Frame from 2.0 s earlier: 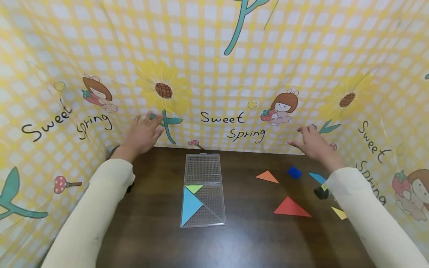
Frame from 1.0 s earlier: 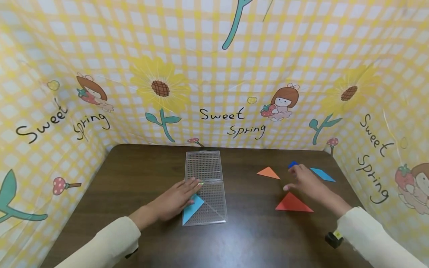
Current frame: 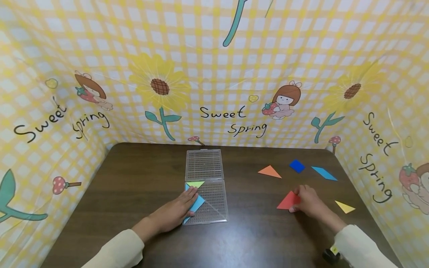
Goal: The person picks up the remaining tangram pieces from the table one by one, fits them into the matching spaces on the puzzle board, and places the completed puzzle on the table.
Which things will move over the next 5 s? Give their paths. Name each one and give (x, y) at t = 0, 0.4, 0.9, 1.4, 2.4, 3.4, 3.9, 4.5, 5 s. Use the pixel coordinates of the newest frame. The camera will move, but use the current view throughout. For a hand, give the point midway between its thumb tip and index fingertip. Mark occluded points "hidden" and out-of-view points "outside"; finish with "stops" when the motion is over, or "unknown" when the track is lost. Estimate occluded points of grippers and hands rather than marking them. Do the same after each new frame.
large red triangle tangram piece: (292, 202) (292, 200) (292, 198) (285, 190) (273, 178) (257, 176) (243, 178) (227, 187) (217, 199)
right hand: (283, 200) (284, 194) (285, 191) (279, 186) (269, 173) (253, 169) (239, 171) (223, 180) (212, 189)

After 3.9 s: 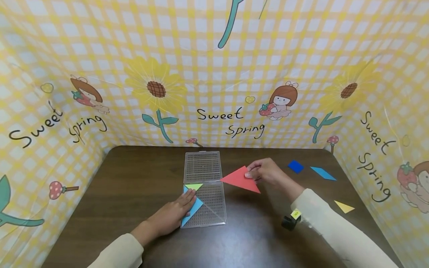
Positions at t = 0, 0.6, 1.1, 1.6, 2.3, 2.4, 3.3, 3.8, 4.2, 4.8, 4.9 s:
large red triangle tangram piece: (241, 179) (225, 189) (215, 201) (210, 209) (204, 215) stops
right hand: (237, 173) (222, 181) (211, 191) (205, 200) (200, 207) stops

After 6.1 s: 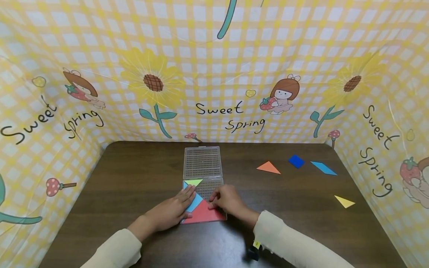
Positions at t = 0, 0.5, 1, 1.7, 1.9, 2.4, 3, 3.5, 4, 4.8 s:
right hand: (202, 201) (219, 183) (228, 175) (245, 170) (248, 169) (255, 167) (262, 165) (272, 164) (281, 161) (304, 162)

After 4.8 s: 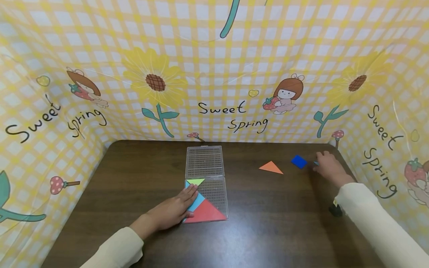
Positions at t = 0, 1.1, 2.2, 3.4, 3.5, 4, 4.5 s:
light blue parallelogram tangram piece: hidden (323, 166) (323, 159) (311, 152) (311, 152) (307, 149) (305, 149)
right hand: (307, 162) (317, 167) (315, 157) (305, 149) (305, 148) (300, 146) (298, 144)

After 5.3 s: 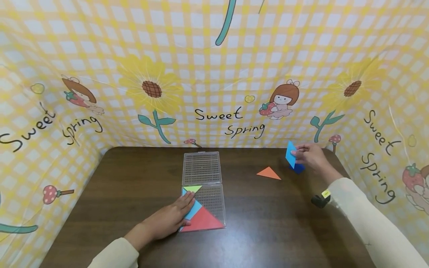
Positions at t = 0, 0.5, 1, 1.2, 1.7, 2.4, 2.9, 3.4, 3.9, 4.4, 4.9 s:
light blue parallelogram tangram piece: (291, 154) (283, 154) (278, 156) (274, 157) (268, 157) (260, 159) (253, 163) (243, 167) (238, 170) (233, 173) (228, 180)
right hand: (285, 149) (276, 150) (270, 150) (267, 152) (260, 152) (252, 154) (246, 157) (236, 162) (230, 164) (225, 167) (220, 173)

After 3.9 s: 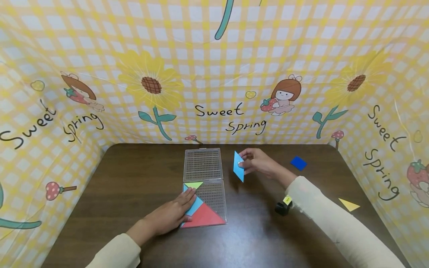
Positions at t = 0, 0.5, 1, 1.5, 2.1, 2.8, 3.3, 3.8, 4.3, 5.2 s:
light blue parallelogram tangram piece: (239, 166) (233, 169) (229, 176) (224, 184) (221, 193) (220, 203) stops
right hand: (231, 161) (226, 163) (221, 169) (216, 177) (213, 186) (211, 196) stops

